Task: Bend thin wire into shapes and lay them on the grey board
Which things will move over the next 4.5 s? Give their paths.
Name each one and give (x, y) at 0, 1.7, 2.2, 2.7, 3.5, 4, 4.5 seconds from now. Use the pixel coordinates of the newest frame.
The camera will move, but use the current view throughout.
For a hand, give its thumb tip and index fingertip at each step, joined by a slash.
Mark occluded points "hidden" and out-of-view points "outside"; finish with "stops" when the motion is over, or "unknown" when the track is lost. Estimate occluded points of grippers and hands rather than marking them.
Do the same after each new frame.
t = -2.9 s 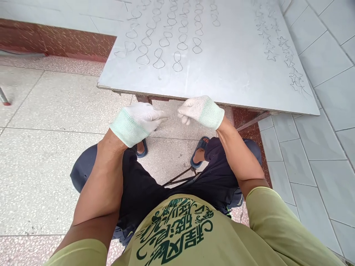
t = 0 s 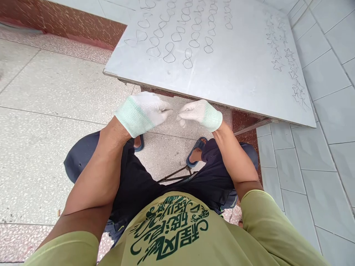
thin wire piece: (175, 113) (176, 107) (177, 103) (177, 108) (177, 109) (179, 103) (177, 112)
right hand: (176, 116)/(179, 122) (175, 108)/(182, 116) (177, 100)/(182, 110) (179, 110)/(183, 119) (175, 110)/(183, 120) (180, 100)/(182, 111) (179, 109)/(181, 116)

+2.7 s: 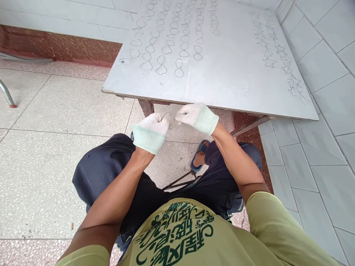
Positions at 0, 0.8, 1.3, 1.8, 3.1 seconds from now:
right hand: (174, 117)/(179, 125) (170, 118)/(179, 127) (174, 107)/(178, 118) (174, 116)/(176, 123) (166, 101)/(175, 114)

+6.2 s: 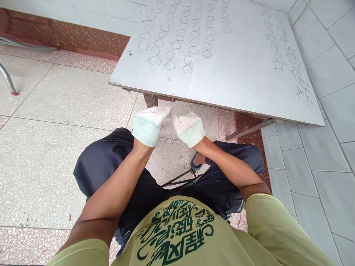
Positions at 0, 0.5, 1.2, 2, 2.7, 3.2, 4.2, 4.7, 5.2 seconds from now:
thin wire piece: (172, 108) (167, 99) (168, 100) (164, 99) (167, 110) (169, 110) (180, 101) (174, 104) (187, 118)
left hand: (171, 107)/(170, 110) (163, 100)/(160, 108) unknown
right hand: (172, 116)/(174, 122) (168, 116)/(174, 128) (165, 119)/(171, 126) (165, 127)/(165, 127) (168, 128)/(178, 129) (165, 128)/(180, 130) (184, 114)/(185, 120) (176, 117)/(176, 115) (188, 102)/(190, 110)

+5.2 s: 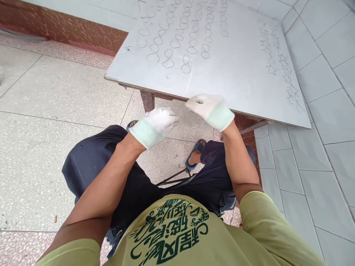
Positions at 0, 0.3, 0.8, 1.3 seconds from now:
left hand: (174, 121)/(174, 126) (177, 126)/(179, 131) (174, 128)/(184, 130) unknown
right hand: (186, 102)/(188, 109) (181, 114)/(188, 124) (181, 116)/(188, 125) (185, 110)/(190, 120)

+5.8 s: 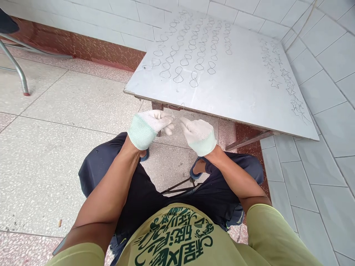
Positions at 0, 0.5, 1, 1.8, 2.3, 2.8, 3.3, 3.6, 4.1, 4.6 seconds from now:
thin wire piece: (179, 112) (178, 114) (175, 112) (178, 126) (177, 114) (181, 122) (181, 119) (178, 111) (183, 119) (186, 123)
right hand: (184, 123)/(180, 120) (184, 123)/(181, 119) (180, 122)/(177, 122) (179, 132)/(176, 137) (181, 120)/(178, 125) unknown

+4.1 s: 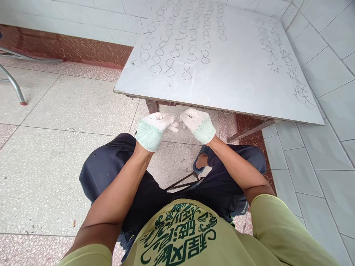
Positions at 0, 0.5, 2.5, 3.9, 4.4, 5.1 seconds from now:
thin wire piece: (178, 115) (182, 119) (182, 118) (175, 118) (173, 117) (175, 122)
left hand: (180, 115)/(173, 121) (186, 118)/(178, 125) (184, 121)/(181, 121) (174, 119)/(169, 124) (177, 119)/(170, 124) (178, 118)/(170, 127)
right hand: (180, 115)/(182, 125) (183, 118)/(187, 127) (183, 113)/(185, 120) (175, 113)/(180, 120) (173, 121)/(176, 126) (178, 120)/(178, 124)

